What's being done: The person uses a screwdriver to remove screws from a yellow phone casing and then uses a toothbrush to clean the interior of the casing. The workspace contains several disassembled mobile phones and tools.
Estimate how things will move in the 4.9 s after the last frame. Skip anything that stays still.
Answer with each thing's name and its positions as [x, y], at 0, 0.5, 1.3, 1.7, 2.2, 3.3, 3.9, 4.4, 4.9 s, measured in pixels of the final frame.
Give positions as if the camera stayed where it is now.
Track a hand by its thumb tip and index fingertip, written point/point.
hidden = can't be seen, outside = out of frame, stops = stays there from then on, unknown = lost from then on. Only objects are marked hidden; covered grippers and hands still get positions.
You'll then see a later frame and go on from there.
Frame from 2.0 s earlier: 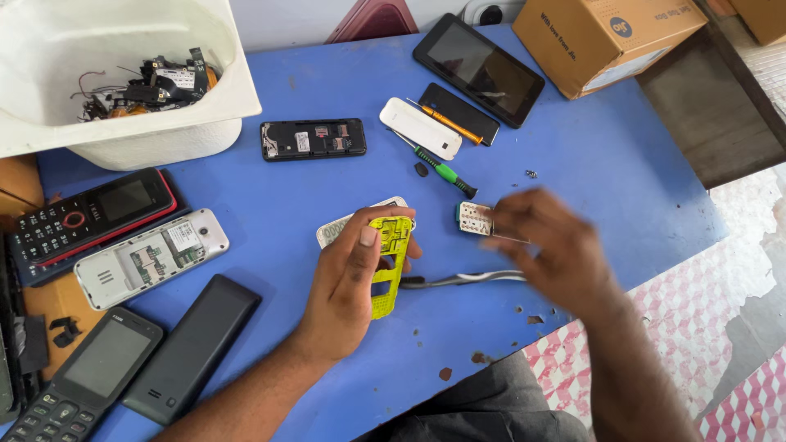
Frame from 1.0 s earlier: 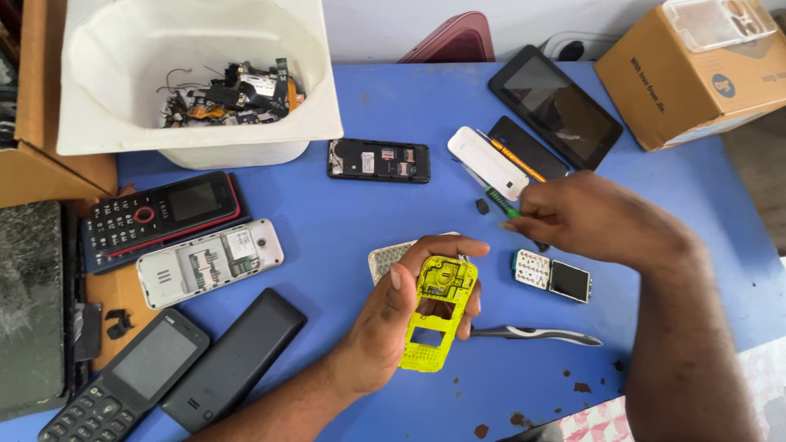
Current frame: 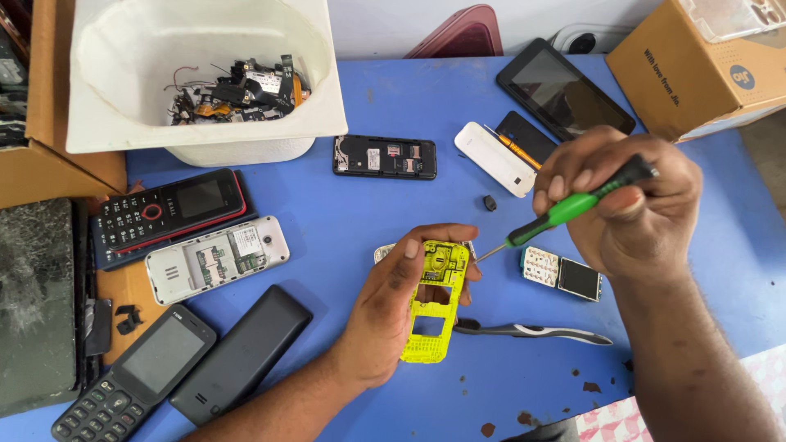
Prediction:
yellow phone casing: [435, 302] [480, 282] [482, 273] [485, 269] [489, 274] [492, 277] [491, 278] [486, 274] [433, 324]
green and black screwdriver: [567, 210] [564, 226] [509, 264] [505, 256] [506, 232] [508, 208] [514, 202] [523, 193] [524, 198]
left hand: [408, 238]/[472, 237] [447, 264]/[476, 219] [444, 265]/[463, 238] [448, 267]/[460, 236] [444, 276]/[461, 237] [448, 276]/[462, 239] [450, 274]/[462, 241] [449, 274]/[460, 234] [428, 268]/[439, 259]
right hand: [633, 205]/[589, 192] [618, 229]/[595, 195] [496, 276]/[528, 250] [495, 261]/[528, 241] [515, 216]/[530, 199] [516, 178]/[521, 182] [524, 166]/[531, 187] [533, 153]/[544, 181] [517, 151]/[533, 177]

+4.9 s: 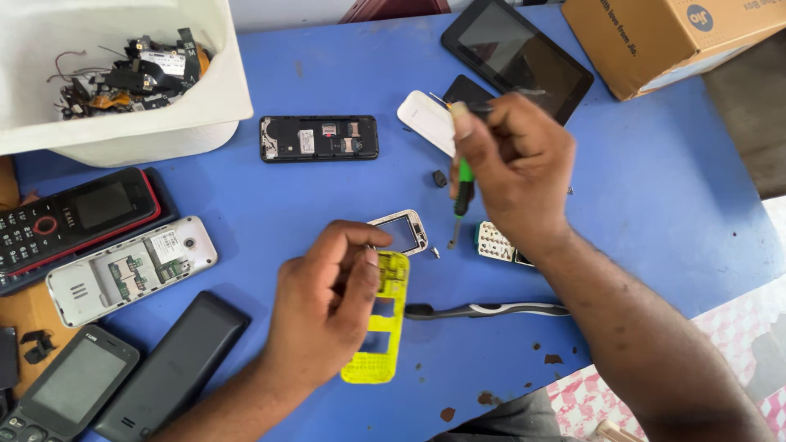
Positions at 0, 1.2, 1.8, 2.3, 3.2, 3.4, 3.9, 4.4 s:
green and black screwdriver: [465, 174] [447, 185] [450, 185] [449, 190] [455, 186] [429, 226] [411, 235] [387, 210]
left hand: [372, 257]/[384, 246] [375, 250]/[375, 239] [368, 251]/[360, 222] [360, 235]/[356, 217] [396, 260]/[388, 246] [408, 270]/[392, 249] [404, 264]/[389, 249] [381, 253]/[378, 238]
right hand: [457, 120]/[479, 148] [418, 140]/[458, 154] [425, 135]/[462, 154] [424, 140]/[458, 156] [439, 139]/[456, 149] [417, 211]/[431, 187] [417, 240]/[433, 199] [422, 257]/[424, 204]

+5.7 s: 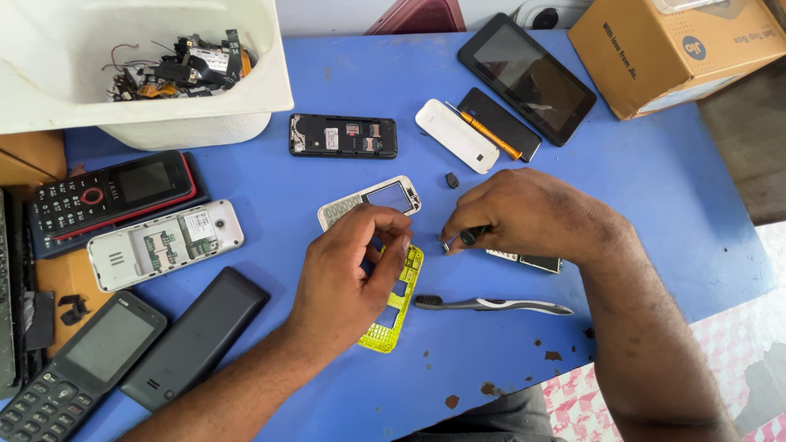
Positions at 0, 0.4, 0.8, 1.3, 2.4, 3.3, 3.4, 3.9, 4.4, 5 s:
green and black screwdriver: [472, 235] [473, 236] [484, 225] [476, 220] [488, 227] [477, 225] stops
small silver metal component: [446, 248] [445, 247] [445, 249] [441, 260] [444, 256] [421, 254] [421, 254] [421, 251] stops
left hand: [404, 240]/[402, 227] [405, 240]/[402, 228] [413, 249]/[406, 237] [420, 256]/[407, 244] [419, 260]/[411, 248] [426, 264]/[418, 250] [426, 263]/[420, 248] [423, 263]/[422, 246] [424, 261]/[419, 249] [416, 257]/[416, 246]
right hand: [467, 254]/[443, 240] [466, 258]/[440, 239] [458, 259]/[445, 240] [456, 253]/[451, 235] [454, 264]/[455, 245] [437, 265]/[434, 248] [437, 265]/[435, 248] [440, 258]/[438, 246] [441, 256]/[439, 244] [437, 253]/[423, 238]

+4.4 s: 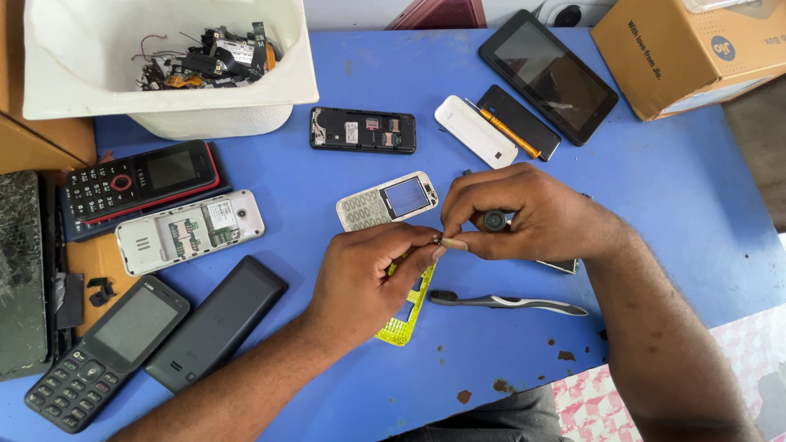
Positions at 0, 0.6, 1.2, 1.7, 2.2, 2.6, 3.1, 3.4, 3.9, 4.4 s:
small silver metal component: [437, 239] [434, 239] [435, 235] [430, 228] [425, 230] [426, 231] [424, 228] [424, 226] [425, 218] [420, 218]
left hand: [440, 254]/[435, 242] [432, 250]/[432, 239] [428, 244]/[432, 236] [425, 236]/[430, 235] [419, 231]/[425, 242] [416, 231]/[430, 240] [414, 228]/[430, 244] [418, 231]/[432, 244] [421, 231]/[421, 226] [415, 225]/[411, 232]
right hand: [457, 250]/[456, 238] [453, 246]/[440, 231] [453, 239]/[449, 222] [455, 238]/[437, 214] [445, 238]/[439, 220] [438, 247]/[438, 220] [439, 241]/[433, 217] [439, 239]/[434, 216] [445, 228]/[437, 209] [447, 227]/[438, 207]

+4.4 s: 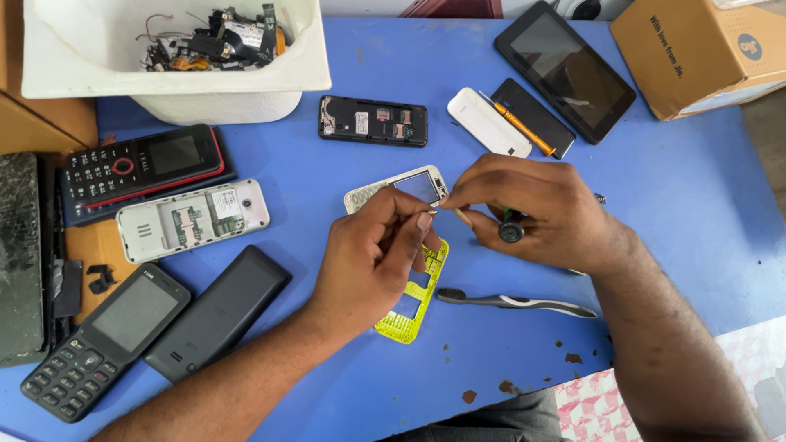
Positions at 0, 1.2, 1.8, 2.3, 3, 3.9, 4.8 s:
green and black screwdriver: [510, 223] [509, 218] [508, 222] [515, 223] [510, 222] [505, 170] [539, 144]
right hand: [462, 221]/[454, 201] [478, 211]/[451, 203] [462, 222]/[444, 206] [477, 218]/[455, 209] [468, 217]/[449, 207] [490, 186]/[481, 162] [539, 160]/[539, 135]

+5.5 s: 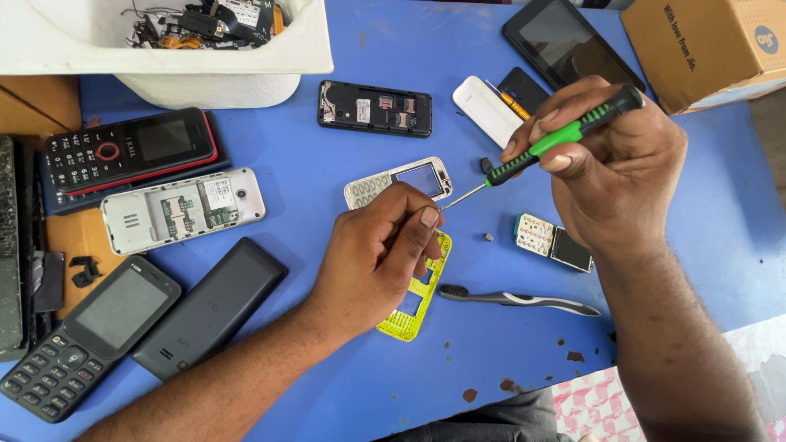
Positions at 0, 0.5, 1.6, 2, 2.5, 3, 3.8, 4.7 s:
right hand: [551, 159]/[552, 131] [549, 161]/[550, 133] [551, 158]/[552, 130] [546, 157]/[548, 130] [551, 157]/[551, 134] [549, 157]/[546, 133] [548, 155]/[549, 133] [547, 140]/[546, 127]

